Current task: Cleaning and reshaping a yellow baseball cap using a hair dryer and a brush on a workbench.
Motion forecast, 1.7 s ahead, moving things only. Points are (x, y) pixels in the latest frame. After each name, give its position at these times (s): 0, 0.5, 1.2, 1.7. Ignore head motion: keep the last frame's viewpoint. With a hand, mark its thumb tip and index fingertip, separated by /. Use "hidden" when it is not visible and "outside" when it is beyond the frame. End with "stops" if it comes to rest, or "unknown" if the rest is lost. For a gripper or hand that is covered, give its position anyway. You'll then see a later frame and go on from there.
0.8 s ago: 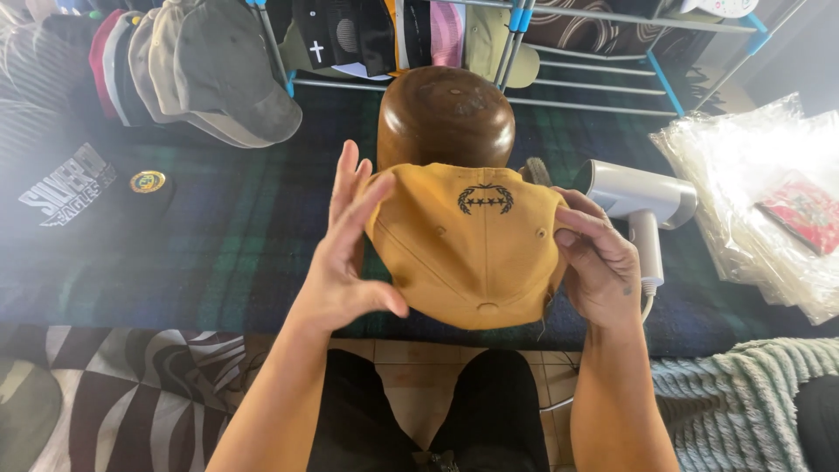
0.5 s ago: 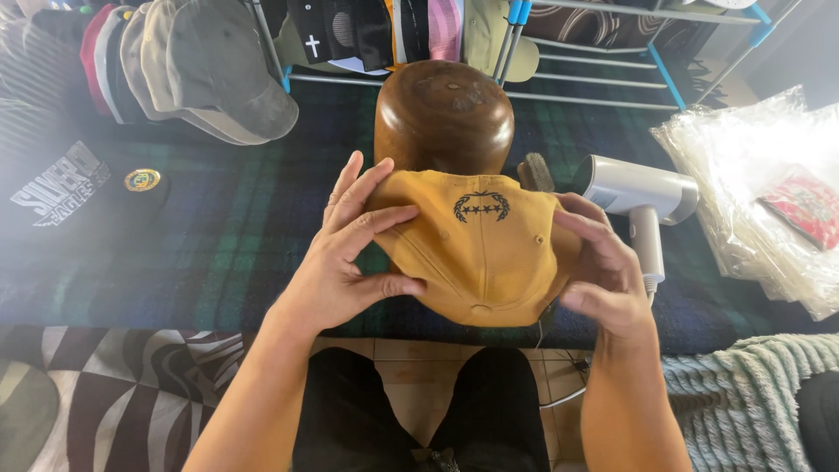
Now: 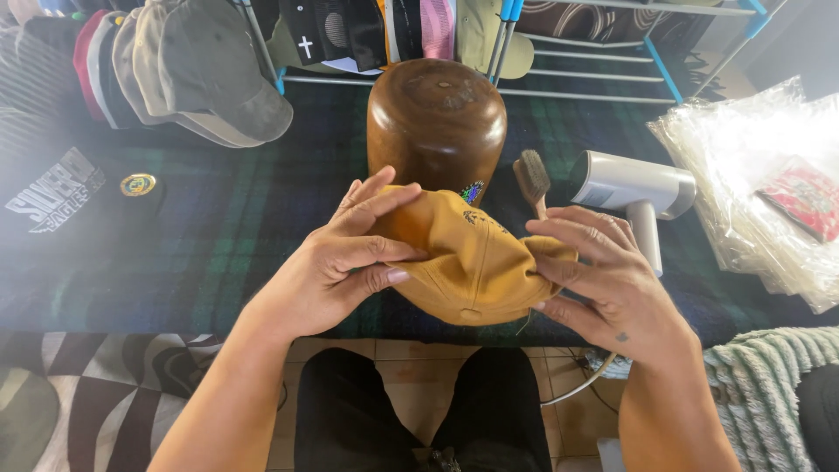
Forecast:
yellow baseball cap: (469, 258) (461, 272) (468, 336) (440, 327)
left hand: (402, 272)/(429, 249) (404, 259)/(412, 258) (385, 250)/(396, 207) (360, 260)/(369, 255)
right hand: (533, 300)/(520, 261) (533, 278)/(504, 264) (525, 231)/(504, 205) (550, 242)/(493, 202)

